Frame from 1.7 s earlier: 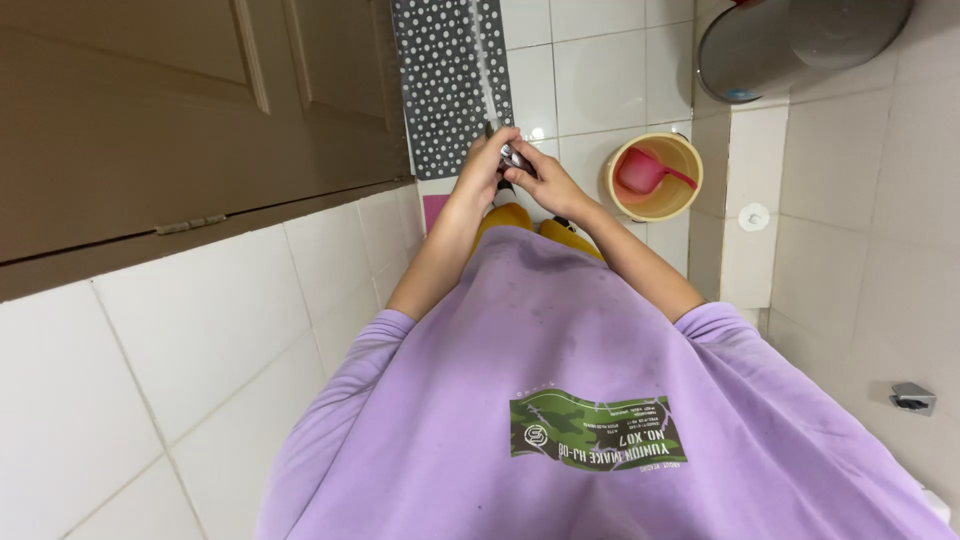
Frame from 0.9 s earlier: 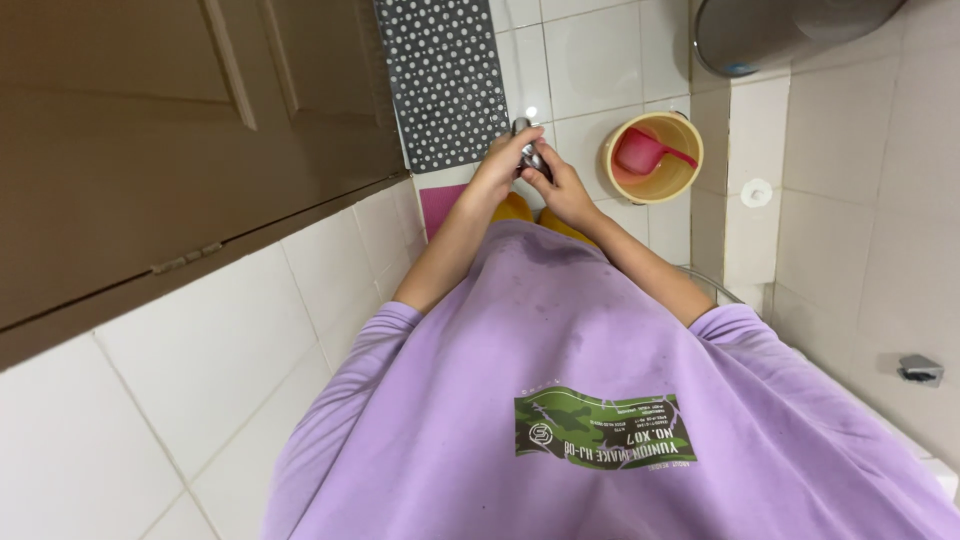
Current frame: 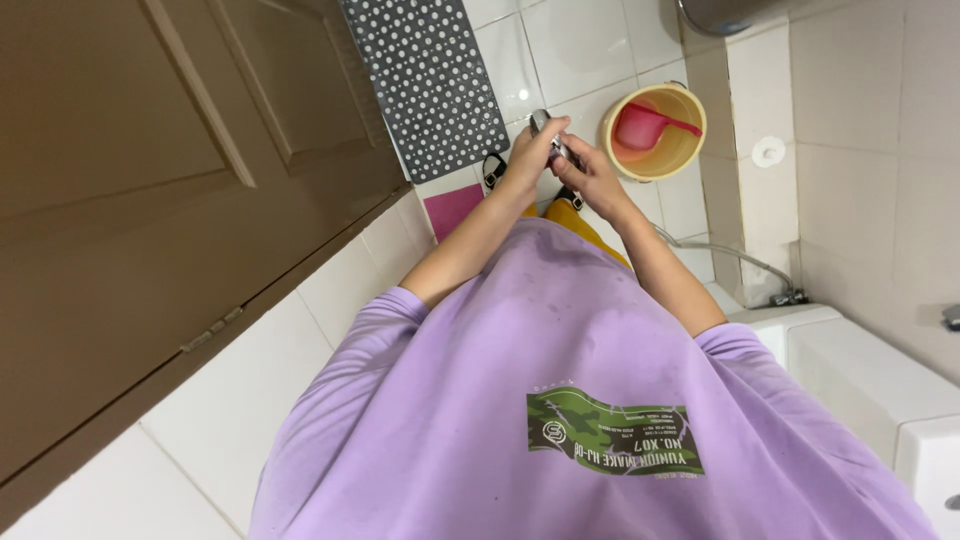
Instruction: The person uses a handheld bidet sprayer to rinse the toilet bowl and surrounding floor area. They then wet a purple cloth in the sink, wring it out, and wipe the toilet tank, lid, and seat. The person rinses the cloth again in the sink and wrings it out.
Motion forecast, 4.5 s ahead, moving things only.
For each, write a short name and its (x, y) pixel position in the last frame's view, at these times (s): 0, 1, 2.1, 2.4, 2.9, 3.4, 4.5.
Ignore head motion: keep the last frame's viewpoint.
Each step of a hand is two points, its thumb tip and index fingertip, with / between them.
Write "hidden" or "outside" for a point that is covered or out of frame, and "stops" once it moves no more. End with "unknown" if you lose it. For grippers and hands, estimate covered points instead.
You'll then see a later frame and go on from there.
chrome handheld bidet sprayer: (554, 143) (480, 149) (476, 152) (486, 151) (493, 154) (527, 148) (511, 183)
left hand: (562, 120)/(563, 133) (480, 125)/(486, 130) (466, 131)/(475, 129) (479, 131)/(488, 129) (483, 128)/(494, 127) (527, 131)/(531, 131) (506, 160)/(514, 164)
right hand: (552, 161)/(546, 150) (486, 159)/(479, 158) (479, 175)/(471, 149) (487, 175)/(480, 147) (492, 180)/(491, 151) (521, 176)/(522, 156) (517, 205)/(508, 174)

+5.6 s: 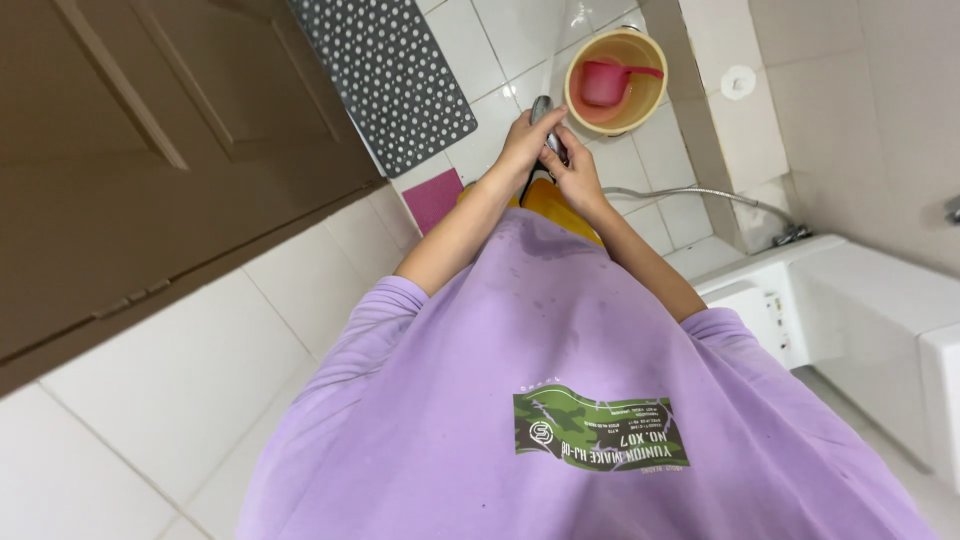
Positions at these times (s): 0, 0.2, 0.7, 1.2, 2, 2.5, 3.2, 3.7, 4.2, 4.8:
chrome handheld bidet sprayer: (550, 133) (529, 151) (513, 234) (586, 320) (613, 387) (622, 376) (554, 347) (550, 349) (525, 346) (522, 337)
left hand: (560, 109)/(554, 117) (537, 125)/(536, 137) (518, 224)/(514, 229) (570, 294)/(568, 282) (593, 344)/(586, 338) (565, 327)/(560, 324) (557, 319)/(551, 338) (552, 323)/(550, 334) (522, 319)/(535, 337) (519, 312)/(528, 323)
right hand: (537, 148)/(545, 124) (519, 166)/(526, 142) (504, 241)/(511, 230) (576, 321)/(582, 312) (615, 397)/(603, 376) (622, 382)/(611, 370) (552, 367)/(551, 355) (543, 373)/(544, 354) (524, 371)/(520, 362) (521, 362)/(519, 343)

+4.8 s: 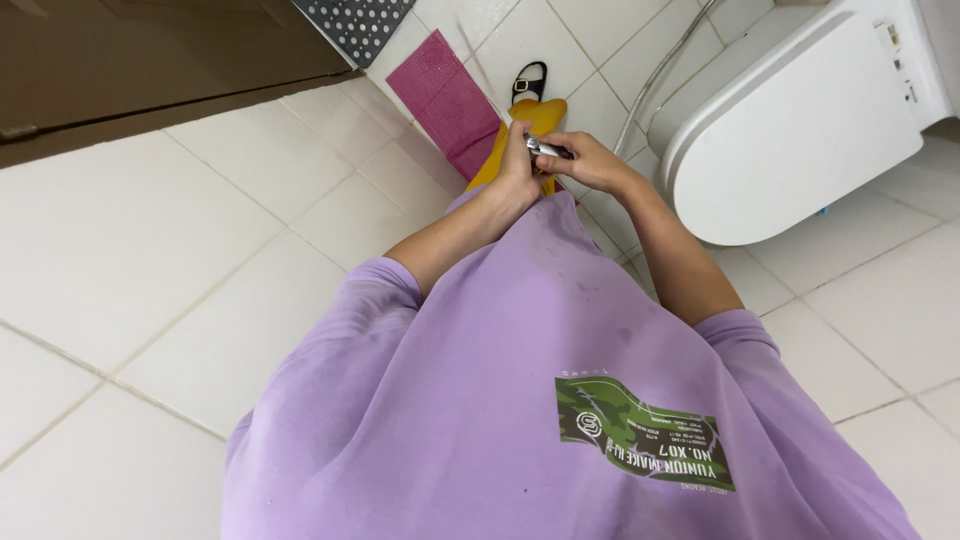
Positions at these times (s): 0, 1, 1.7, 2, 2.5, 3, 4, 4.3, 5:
chrome handheld bidet sprayer: (537, 145) (524, 123) (546, 190) (570, 170) (604, 161) (609, 121) outside outside outside
left hand: (527, 123)/(544, 137) (515, 95)/(527, 109) (529, 166)/(539, 172) (561, 143)/(567, 154) (596, 136)/(608, 151) (607, 92)/(611, 108) outside outside outside
right hand: (538, 162)/(532, 146) (527, 141)/(520, 111) (556, 214)/(549, 189) (575, 195)/(568, 168) (610, 178)/(603, 164) (610, 140)/(613, 111) outside outside outside

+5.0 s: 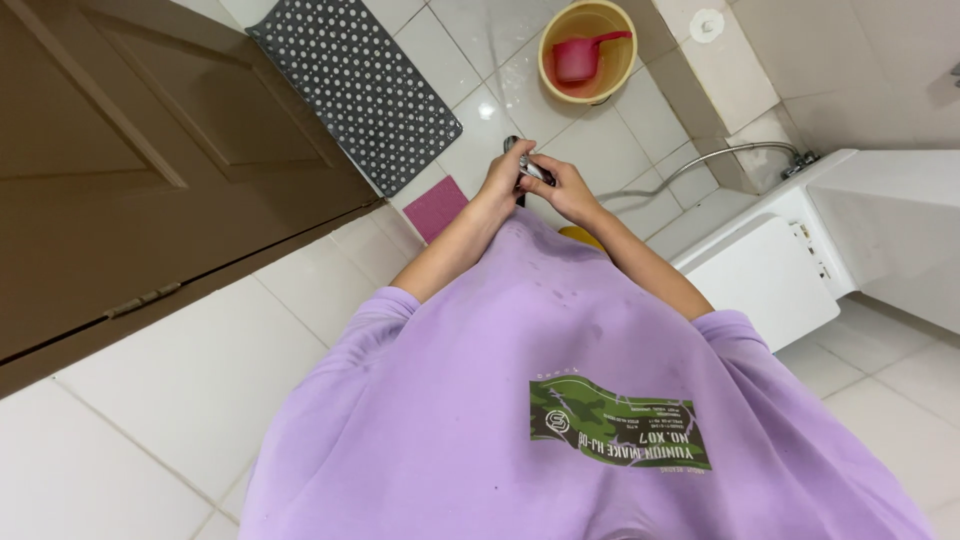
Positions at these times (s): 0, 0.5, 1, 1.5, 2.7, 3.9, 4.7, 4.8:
chrome handheld bidet sprayer: (525, 164) (540, 138) (512, 134) (529, 136) (501, 158) (758, 215) (702, 270) (684, 279)
left hand: (530, 143)/(534, 156) (545, 114)/(551, 126) (514, 111)/(520, 119) (535, 113)/(540, 121) (505, 134)/(510, 147) (777, 218)/(749, 217) (716, 283)/(701, 269) (693, 291)/(678, 277)
right hand: (520, 181)/(525, 160) (531, 156)/(538, 134) (506, 160)/(517, 132) (519, 162)/(532, 131) (496, 179)/(501, 153) (749, 222)/(744, 217) (680, 268)/(692, 262) (668, 276)/(689, 278)

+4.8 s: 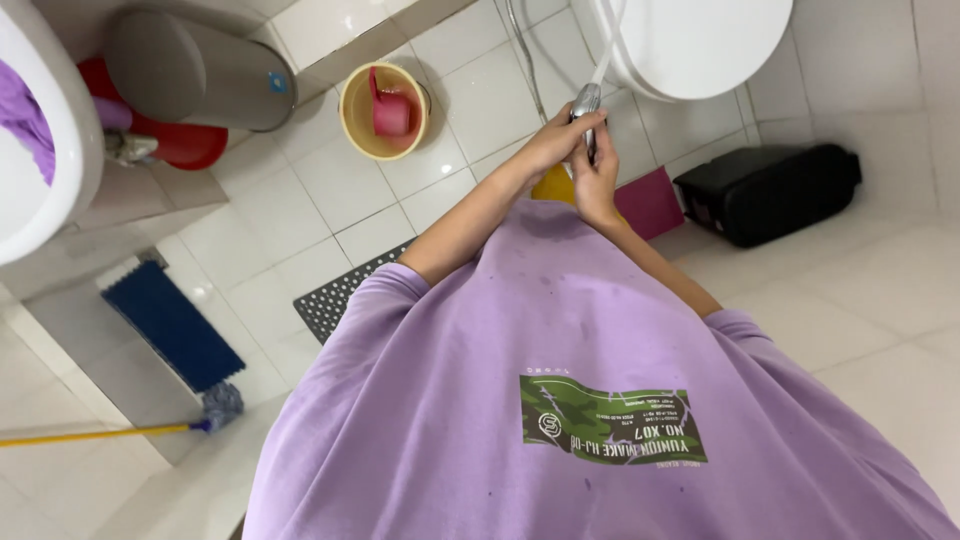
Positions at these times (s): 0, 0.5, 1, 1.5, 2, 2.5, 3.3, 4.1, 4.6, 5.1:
chrome handheld bidet sprayer: (588, 114) (620, 151) (632, 118) (637, 91) (716, 33) (743, 50) (758, 176) (723, 195) (637, 165) (723, 142)
left hand: (600, 113)/(592, 109) (631, 149)/(625, 155) (648, 114)/(635, 123) (654, 93)/(643, 100) (733, 34)/(715, 38) (762, 58)/(743, 59) (778, 181)/(738, 190) (721, 201)/(705, 191) (638, 172)/(621, 160) (688, 153)/(675, 155)
right hand: (577, 137)/(589, 109) (606, 166)/(613, 149) (621, 136)/(623, 119) (628, 126)/(632, 95) (704, 65)/(707, 39) (722, 79)/(728, 56) (742, 184)/(744, 173) (711, 199)/(701, 195) (630, 177)/(627, 168) (727, 139)/(708, 139)

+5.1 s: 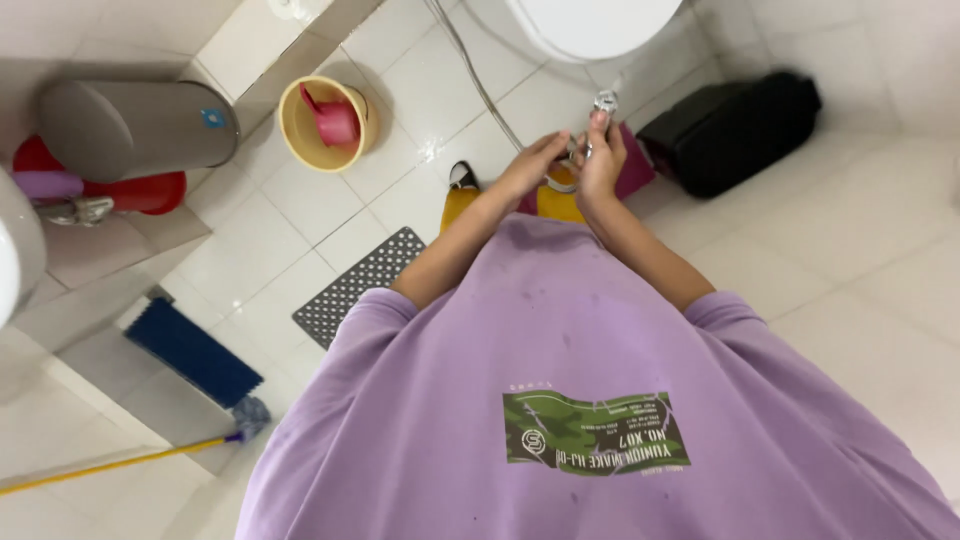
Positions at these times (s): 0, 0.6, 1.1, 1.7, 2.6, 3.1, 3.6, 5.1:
chrome handheld bidet sprayer: (602, 114) (556, 71) (552, 118) (531, 170) (574, 195) (546, 229) (496, 247) hidden
left hand: (564, 134)/(566, 132) (553, 75)/(584, 77) (558, 110)/(585, 133) (527, 159)/(562, 162) (570, 181)/(579, 177) (533, 227)/(545, 219) (482, 245)/(493, 240) outside
right hand: (600, 113)/(588, 114) (569, 81)/(559, 87) (561, 122)/(551, 130) (538, 169)/(545, 176) (571, 221)/(560, 208) (554, 254)/(543, 240) (512, 254)/(489, 251) unknown

